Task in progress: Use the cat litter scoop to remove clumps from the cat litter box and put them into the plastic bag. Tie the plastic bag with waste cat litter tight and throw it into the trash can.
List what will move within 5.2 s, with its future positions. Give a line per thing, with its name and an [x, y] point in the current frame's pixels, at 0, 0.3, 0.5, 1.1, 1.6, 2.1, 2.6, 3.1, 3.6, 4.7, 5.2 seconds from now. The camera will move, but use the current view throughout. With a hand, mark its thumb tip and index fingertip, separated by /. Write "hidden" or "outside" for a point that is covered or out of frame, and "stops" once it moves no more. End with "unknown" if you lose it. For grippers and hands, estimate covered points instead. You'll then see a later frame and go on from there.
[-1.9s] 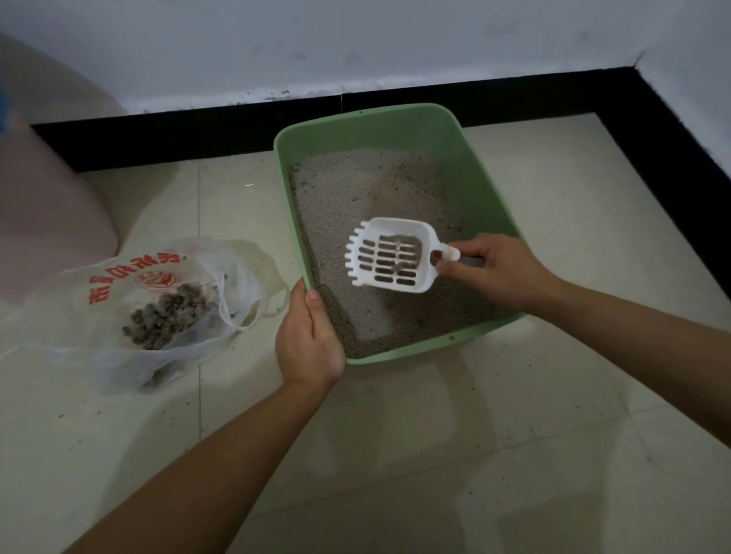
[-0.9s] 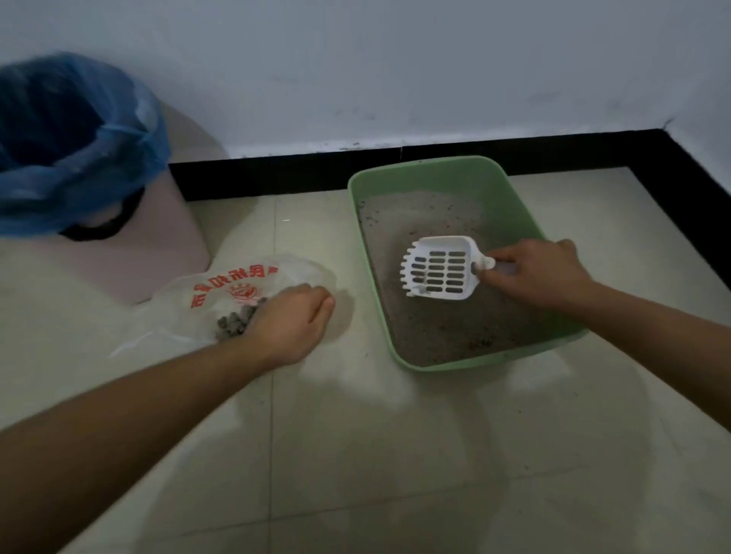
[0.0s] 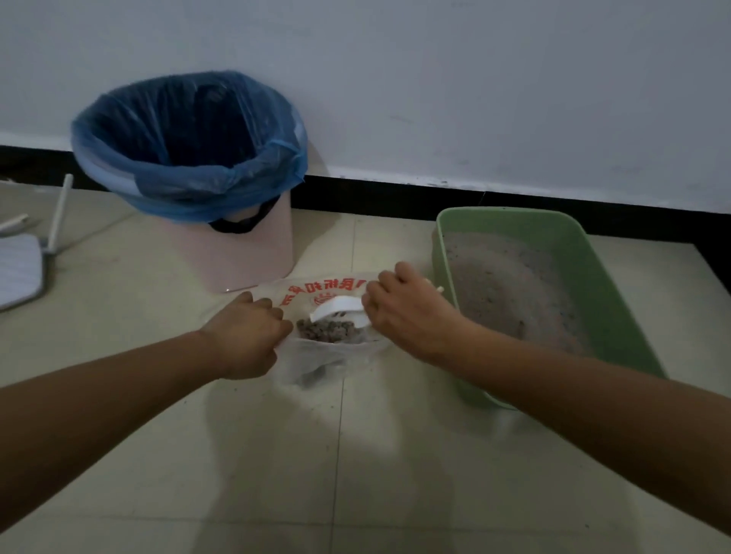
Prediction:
white slotted litter scoop: [346, 310] [371, 310] [389, 304] [688, 267] [610, 404] stops
translucent plastic bag with red print: [320, 329] [325, 332] [329, 331] [324, 314] [324, 314] [346, 324] [329, 333] [343, 280] [350, 298] [354, 354] [341, 358]
left hand: [274, 343]/[279, 332] [277, 345]/[275, 335] [288, 345]/[287, 333] [504, 339]/[451, 332] [460, 348]/[451, 338] [334, 267]/[322, 252] [256, 318]/[249, 322] [281, 161]/[264, 122] [352, 252]/[275, 180] [324, 291]/[316, 272] [308, 238]/[307, 268]
right hand: [395, 318]/[378, 291] [422, 317]/[404, 297] [440, 314]/[417, 290] [682, 309]/[688, 311] [659, 353]/[649, 339] [465, 266]/[464, 239] [404, 347]/[404, 295] [445, 148]/[448, 104] [418, 271]/[461, 231] [382, 297]/[381, 323] [351, 325]/[372, 347]

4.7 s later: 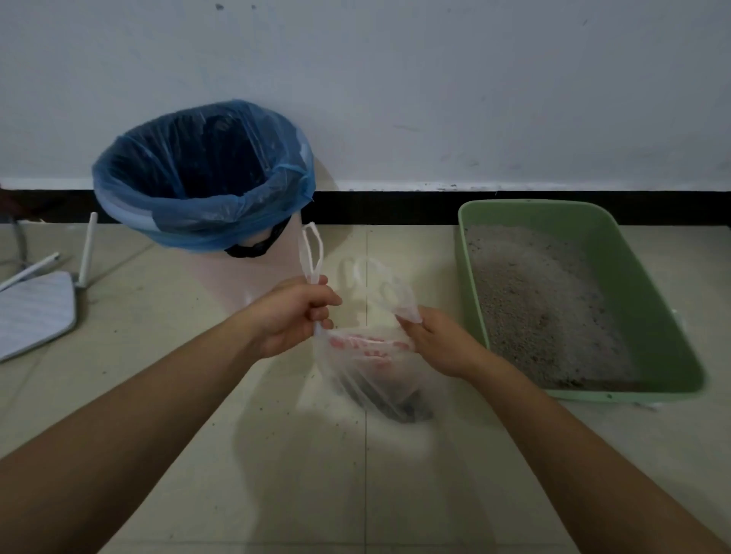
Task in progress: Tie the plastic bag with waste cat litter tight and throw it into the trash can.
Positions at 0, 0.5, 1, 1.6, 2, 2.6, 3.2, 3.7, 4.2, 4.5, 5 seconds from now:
translucent plastic bag with red print: [375, 368] [362, 373] [364, 353] [365, 366] [372, 367] [359, 354] [355, 357] [358, 360] [359, 351] [364, 367] [366, 363]
left hand: [340, 309]/[331, 290] [320, 257]/[321, 288] [352, 328]/[359, 302] [352, 295]/[360, 320] [364, 301]/[373, 325] [339, 282]/[356, 282] [317, 277]/[331, 278] [330, 282]/[349, 283] [307, 277]/[310, 279] [280, 309]/[276, 317] [287, 283]/[286, 296]
right hand: [399, 309]/[399, 335] [369, 340]/[392, 362] [395, 292]/[387, 317] [392, 298]/[387, 292] [392, 249]/[387, 261] [371, 324]/[393, 318] [366, 330]/[366, 343] [376, 299]/[369, 300] [436, 282]/[427, 287] [442, 303]/[445, 307] [457, 254]/[469, 274]

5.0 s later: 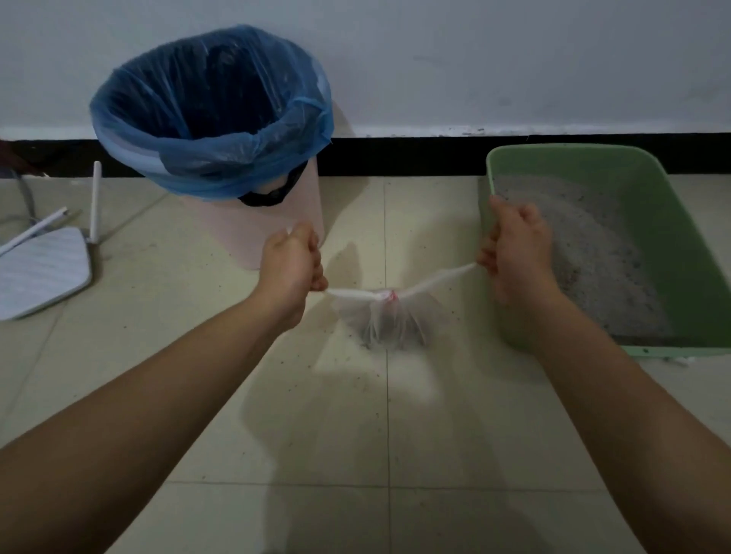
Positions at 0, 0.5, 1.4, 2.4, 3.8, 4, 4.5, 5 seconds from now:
translucent plastic bag with red print: [388, 318] [391, 325] [390, 323] [368, 321] [377, 314] [377, 314] [369, 307] [367, 316]
left hand: [307, 233]/[307, 245] [322, 243]/[292, 270] [350, 284]/[358, 293] [352, 301]/[359, 298] [363, 284]/[339, 283] [363, 283]/[339, 281] [354, 288]/[329, 279] [346, 290]/[332, 286]
right hand: [492, 200]/[506, 220] [449, 255]/[465, 239] [412, 287]/[406, 308] [378, 295]/[382, 304] [425, 252]/[415, 262] [419, 263]/[416, 278] [405, 277]/[410, 251] [369, 306]/[371, 312]

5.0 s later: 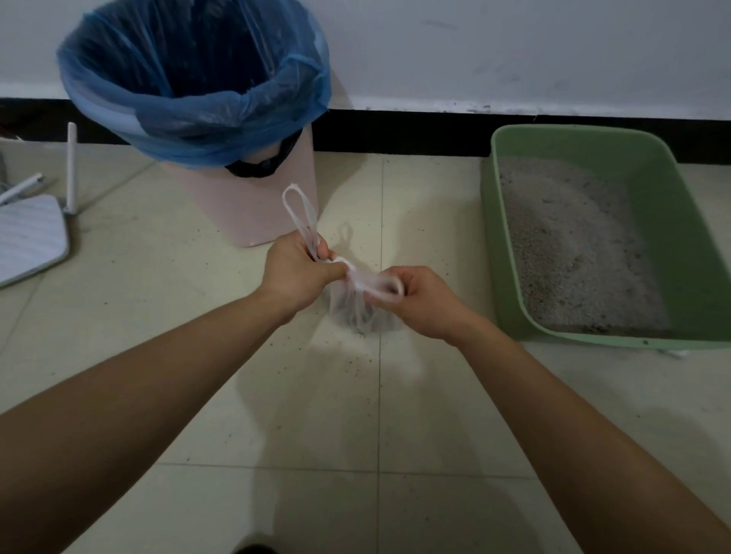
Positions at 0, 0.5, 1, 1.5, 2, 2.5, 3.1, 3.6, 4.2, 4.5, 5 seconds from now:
translucent plastic bag with red print: [362, 299] [357, 299] [352, 309] [364, 318] [364, 321] [363, 308] [368, 316] [360, 306] [391, 232] outside [188, 67]
left hand: [340, 271]/[326, 266] [335, 267]/[338, 258] [338, 264]/[339, 262] [344, 287]/[334, 272] [343, 291]/[332, 280] [351, 274]/[342, 265] [347, 309]/[341, 298] [339, 301]/[308, 264] [360, 219]/[358, 217] outside [131, 56]/[139, 48]
right hand: [364, 289]/[366, 295] [373, 280]/[365, 275] [357, 308]/[350, 295] [370, 282]/[364, 278] [358, 295]/[357, 294] [371, 264]/[374, 270] [404, 301]/[402, 279] [368, 331]/[391, 291] [429, 213]/[426, 212] outside [218, 41]/[218, 55]

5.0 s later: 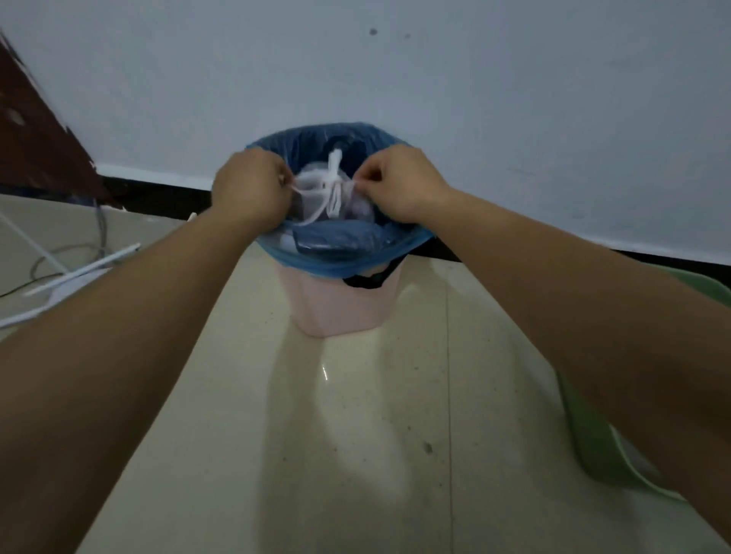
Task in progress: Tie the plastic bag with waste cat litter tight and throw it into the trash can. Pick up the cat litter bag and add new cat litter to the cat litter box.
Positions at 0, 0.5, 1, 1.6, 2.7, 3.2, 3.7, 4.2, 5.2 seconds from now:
left hand: [286, 183]/[290, 176] [308, 190]/[300, 170] [503, 286]/[484, 235] [479, 427]/[446, 379] unknown
right hand: [359, 180]/[354, 188] [374, 177]/[366, 171] [626, 299]/[635, 263] [586, 418]/[588, 372] unknown

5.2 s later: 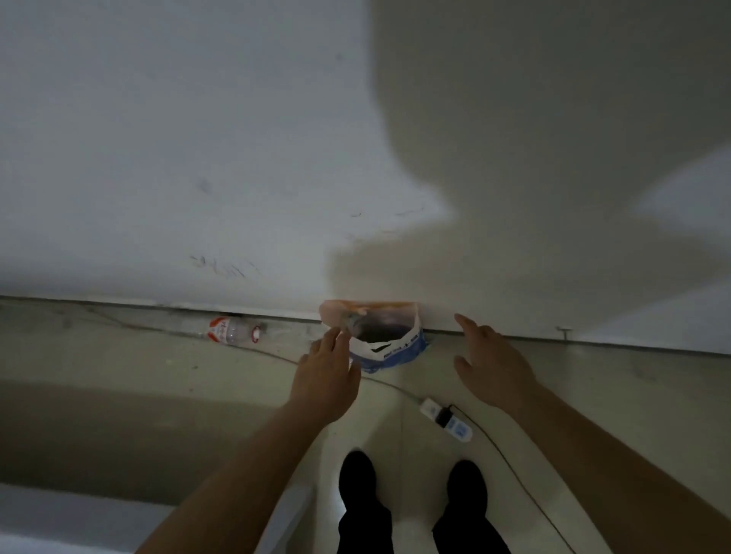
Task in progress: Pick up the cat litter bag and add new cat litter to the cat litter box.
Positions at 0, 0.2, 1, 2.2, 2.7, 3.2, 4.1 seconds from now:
blue and white cat litter bag: [377, 335] [377, 335] [391, 357] hidden hidden hidden hidden
left hand: [359, 360]/[349, 329] [354, 362]/[357, 324] [356, 387]/[362, 382] unknown
right hand: [457, 351]/[460, 310] [422, 358]/[418, 315] [433, 361]/[440, 361] unknown

